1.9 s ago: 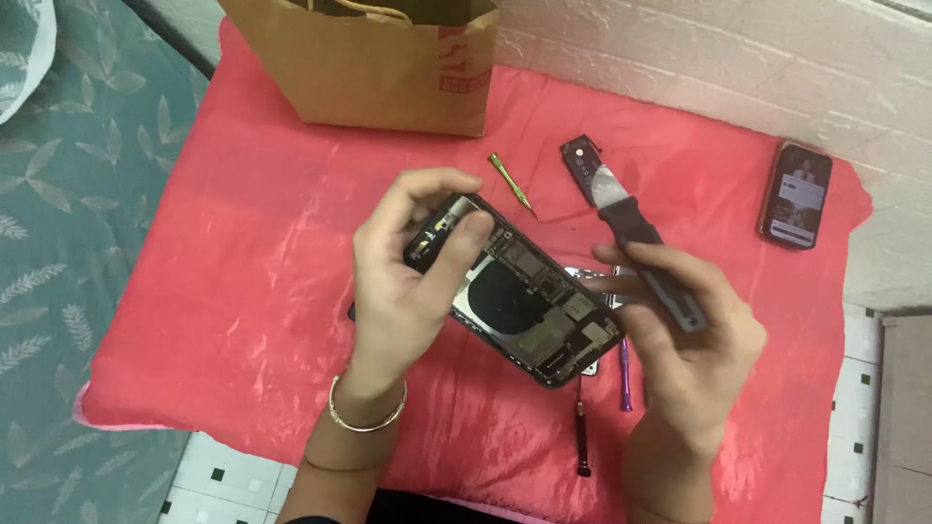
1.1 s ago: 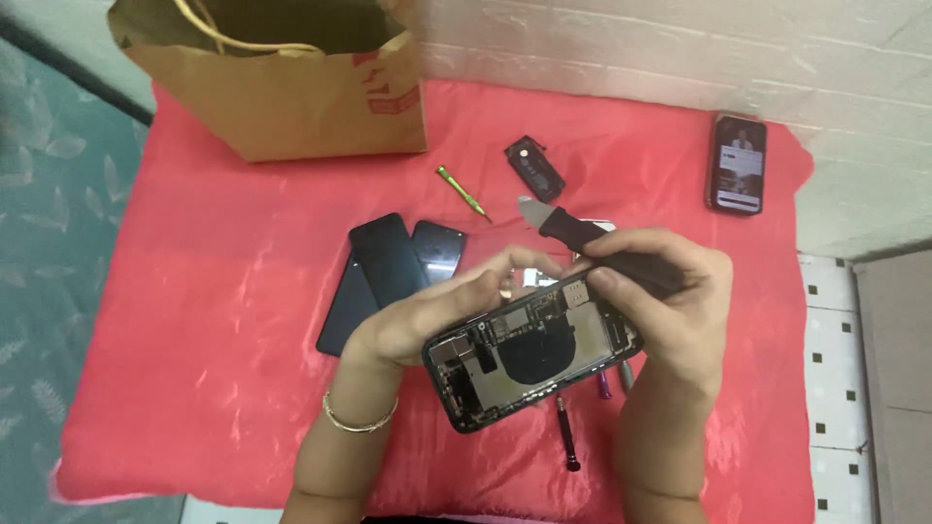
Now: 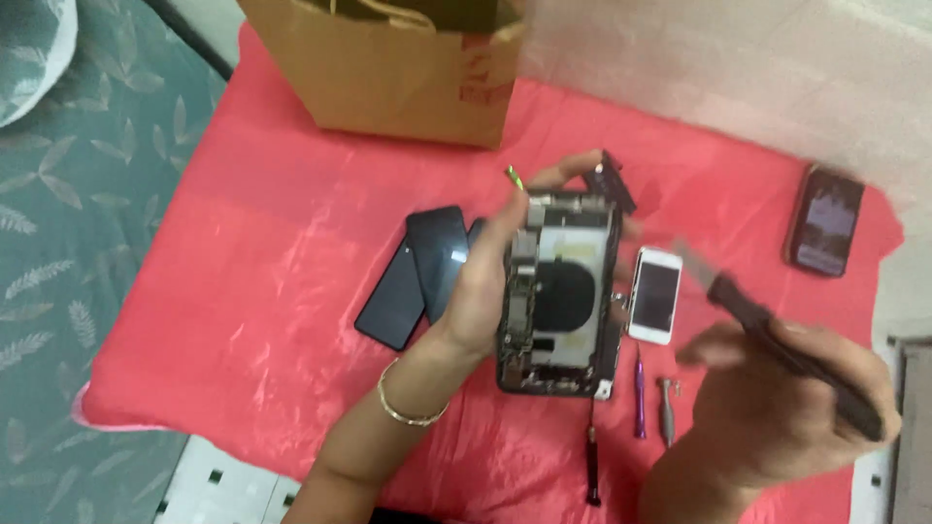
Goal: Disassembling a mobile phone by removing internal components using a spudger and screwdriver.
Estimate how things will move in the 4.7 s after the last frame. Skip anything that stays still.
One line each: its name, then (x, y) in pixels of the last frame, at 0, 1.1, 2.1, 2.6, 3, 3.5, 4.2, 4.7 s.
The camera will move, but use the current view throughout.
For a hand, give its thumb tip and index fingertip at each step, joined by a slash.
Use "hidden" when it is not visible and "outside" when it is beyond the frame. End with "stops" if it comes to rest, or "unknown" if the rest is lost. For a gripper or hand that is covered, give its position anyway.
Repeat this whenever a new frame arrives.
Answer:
opened black phone chassis: (559, 294) (555, 292) (579, 326) (591, 339) (576, 330) (559, 330) (567, 330) (560, 324)
black-handled pry knife: (776, 341) (680, 290) (668, 373) (686, 383) (645, 397) (630, 392) (624, 391) (604, 393)
left hand: (524, 189)/(597, 162) (538, 251)/(522, 195) (568, 283)/(565, 233) (590, 309)/(595, 257) (570, 298)/(568, 244) (552, 291)/(545, 237) (557, 289)/(554, 236) (545, 285)/(545, 231)
right hand: (734, 324)/(785, 354) (618, 344)/(681, 296) (704, 391)/(662, 336) (724, 398)/(673, 345) (656, 426)/(652, 357) (644, 431)/(651, 358) (639, 425)/(633, 356) (610, 419)/(617, 363)

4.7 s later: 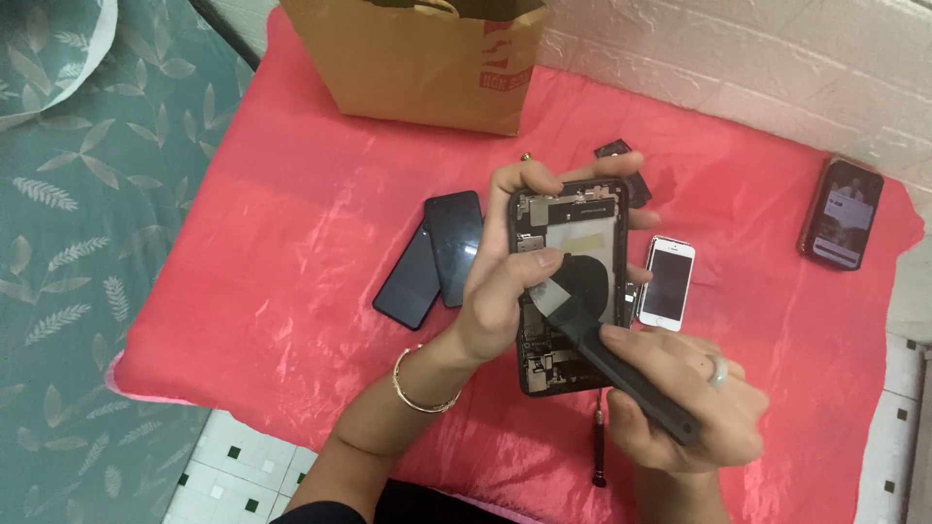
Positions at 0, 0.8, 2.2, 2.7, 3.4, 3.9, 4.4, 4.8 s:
opened black phone chassis: (571, 287) (564, 283) (572, 317) (568, 314) (565, 313) (570, 324) (575, 326) (578, 324)
black-handled pry knife: (612, 360) (612, 358) (644, 376) (643, 373) (641, 372) (647, 379) (663, 387) (659, 381)
left hand: (558, 250)/(559, 199) (551, 241)/(551, 194) (555, 262)/(565, 221) (554, 264)/(565, 222) (550, 261)/(560, 219) (558, 278)/(578, 240) (574, 292)/(595, 251) (574, 288)/(597, 243)
right hand: (616, 383)/(625, 332) (623, 401)/(625, 333) (662, 408)/(665, 347) (658, 403)/(662, 343) (663, 409)/(661, 342) (682, 408)/(662, 351) (692, 410)/(673, 348) (686, 409)/(665, 346)

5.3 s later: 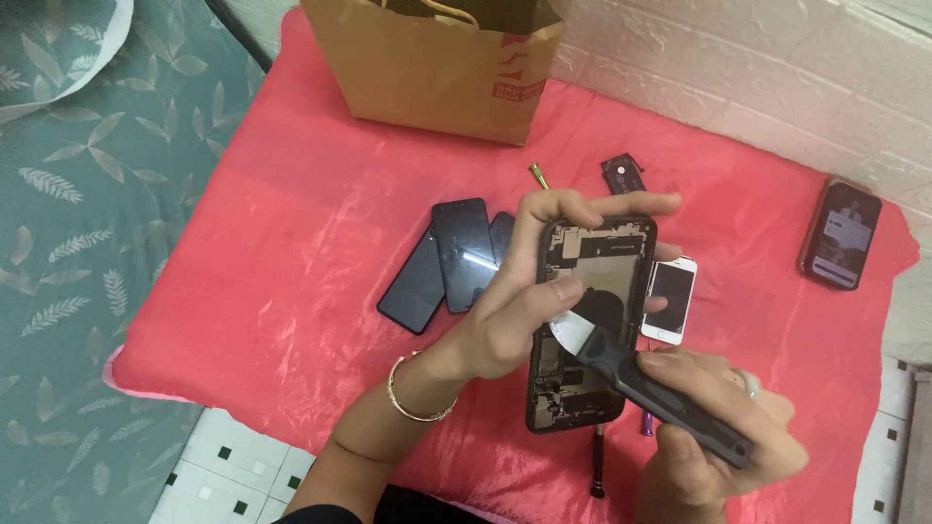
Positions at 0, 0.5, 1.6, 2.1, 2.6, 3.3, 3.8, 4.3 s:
opened black phone chassis: (590, 325) (585, 324) (589, 342) (610, 349) (632, 343) (637, 342) (635, 343) (643, 360)
black-handled pry knife: (650, 389) (681, 390) (724, 384) (712, 388) (757, 420) (714, 450) (708, 447) (694, 460)
left hand: (578, 281)/(595, 237) (573, 273)/(587, 232) (570, 227)/(657, 248) (588, 250)/(678, 261) (593, 280)/(708, 285) (559, 316)/(684, 303) (553, 325)/(682, 312) (544, 317)/(683, 345)
right hand: (669, 423)/(667, 357) (707, 425)/(700, 369) (745, 411)/(740, 361) (697, 409)/(736, 371) (788, 456)/(749, 398) (738, 472)/(731, 430) (736, 481)/(727, 428) (742, 511)/(739, 451)

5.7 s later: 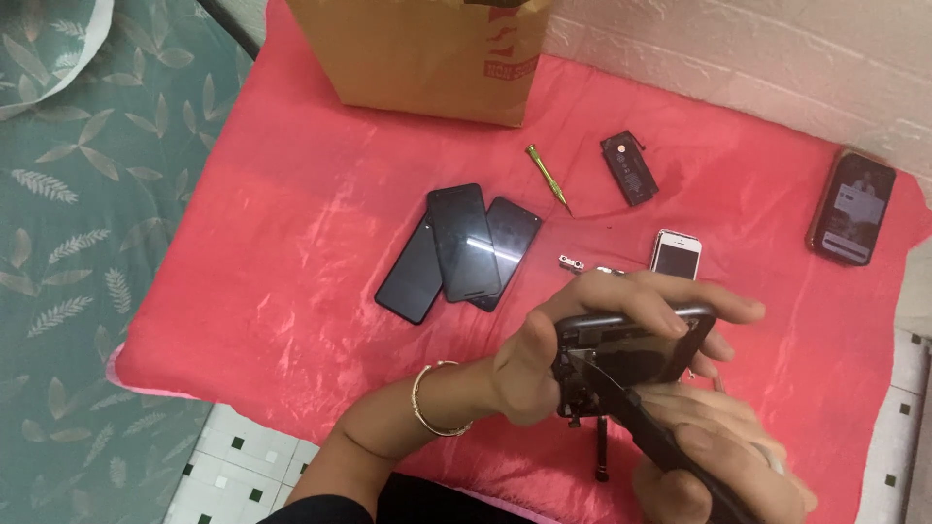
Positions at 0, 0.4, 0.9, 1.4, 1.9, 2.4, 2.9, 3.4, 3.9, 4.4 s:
opened black phone chassis: (626, 360) (623, 356) (603, 358) (607, 351) (608, 350) (606, 348) (610, 343) (620, 333) (605, 330) (583, 300)
black-handled pry knife: (670, 450) (644, 454) (585, 472) (584, 471) (583, 468) (580, 463) (586, 462) (601, 446) (670, 441) (713, 289)
left hand: (533, 312)/(674, 335) (533, 342)/(674, 329) (500, 407)/(637, 346) (520, 390)/(645, 345) (538, 380)/(641, 343) (535, 370)/(642, 338) (541, 360)/(645, 328) (563, 338)/(663, 311) (513, 304)/(648, 262) (491, 214)/(606, 207)
right hand: (686, 476)/(696, 437) (653, 478)/(681, 441) (595, 477)/(583, 422) (594, 470)/(587, 444) (587, 472)/(576, 461) (579, 464)/(586, 450) (582, 454)/(602, 432) (584, 438)/(591, 454) (638, 455)/(653, 401) (656, 274)/(657, 289)

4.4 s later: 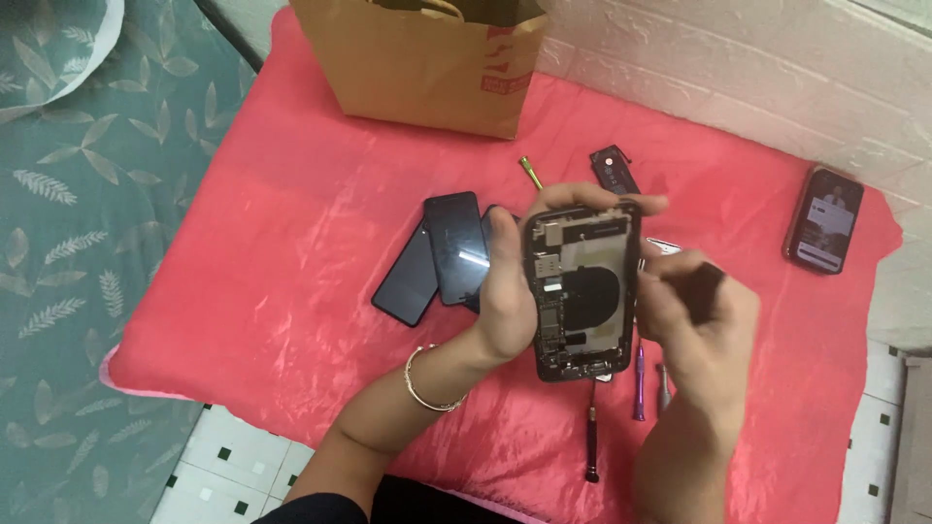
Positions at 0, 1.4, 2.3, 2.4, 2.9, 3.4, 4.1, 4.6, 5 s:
opened black phone chassis: (582, 294) (646, 306) (657, 297) (654, 300) (642, 306) (656, 325) (669, 316) (665, 316) (618, 351)
black-handled pry knife: (699, 290) (739, 351) (745, 340) (744, 342) (722, 308) (745, 296) (766, 295) (761, 302) (683, 326)
small black SIM tray: hidden hidden hidden hidden hidden hidden (582, 258) (591, 289) (521, 349)
left hand: (498, 214)/(603, 210) (581, 275)/(571, 272) (589, 278)/(572, 287) (589, 281)/(564, 292) (590, 270)/(575, 287) (619, 297)/(617, 294) (574, 255)/(569, 265) (583, 282)/(579, 284) (522, 353)/(511, 349)
right hand: (647, 276)/(648, 291) (689, 318)/(694, 338) (697, 303)/(683, 314) (695, 306)/(683, 317) (652, 289)/(653, 302) (637, 288)/(676, 266) (661, 279)/(699, 266) (653, 278)/(695, 266) (599, 311)/(618, 307)

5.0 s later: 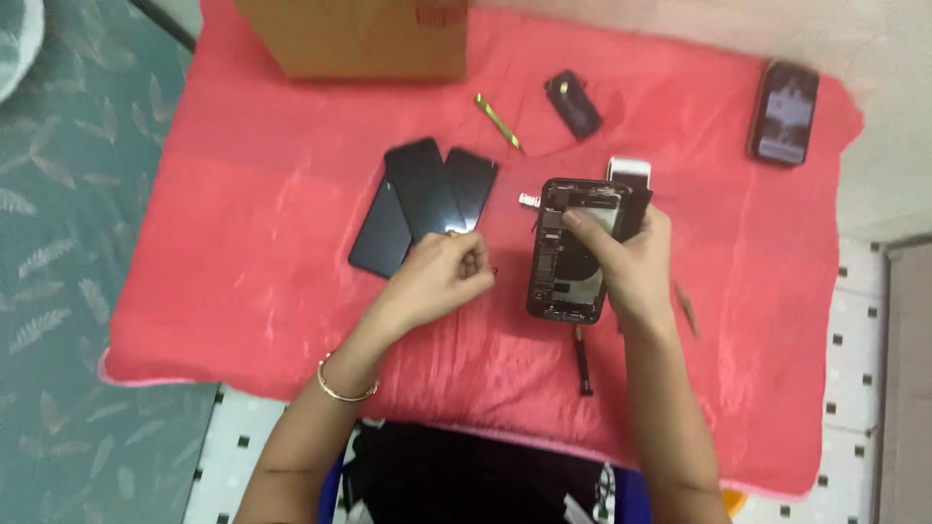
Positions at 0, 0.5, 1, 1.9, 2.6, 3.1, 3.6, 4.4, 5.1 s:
opened black phone chassis: (578, 250) (519, 326) (510, 330) (500, 330) (496, 333) stops
black-handled pry knife: (633, 213) (568, 309) (556, 328) (547, 341) (581, 345) (569, 327) (560, 324) (551, 331) (566, 333)
small black SIM tray: (491, 271) (475, 305) hidden hidden hidden hidden hidden hidden hidden
left hand: (492, 274)/(481, 273) (467, 305)/(470, 297) (508, 329)/(502, 306) (508, 317)/(501, 307) (508, 341)/(505, 311) (495, 365)/(487, 303) (490, 366)/(485, 306) (497, 335)/(495, 313) (510, 315)/(500, 310)
right hand: (553, 213)/(572, 207) (526, 297)/(532, 308) (519, 317)/(525, 322) (510, 333)/(521, 317) (569, 336)/(552, 330) (577, 315)/(569, 318) (553, 318)/(554, 314) (551, 324)/(549, 321) (571, 322)/(568, 323)

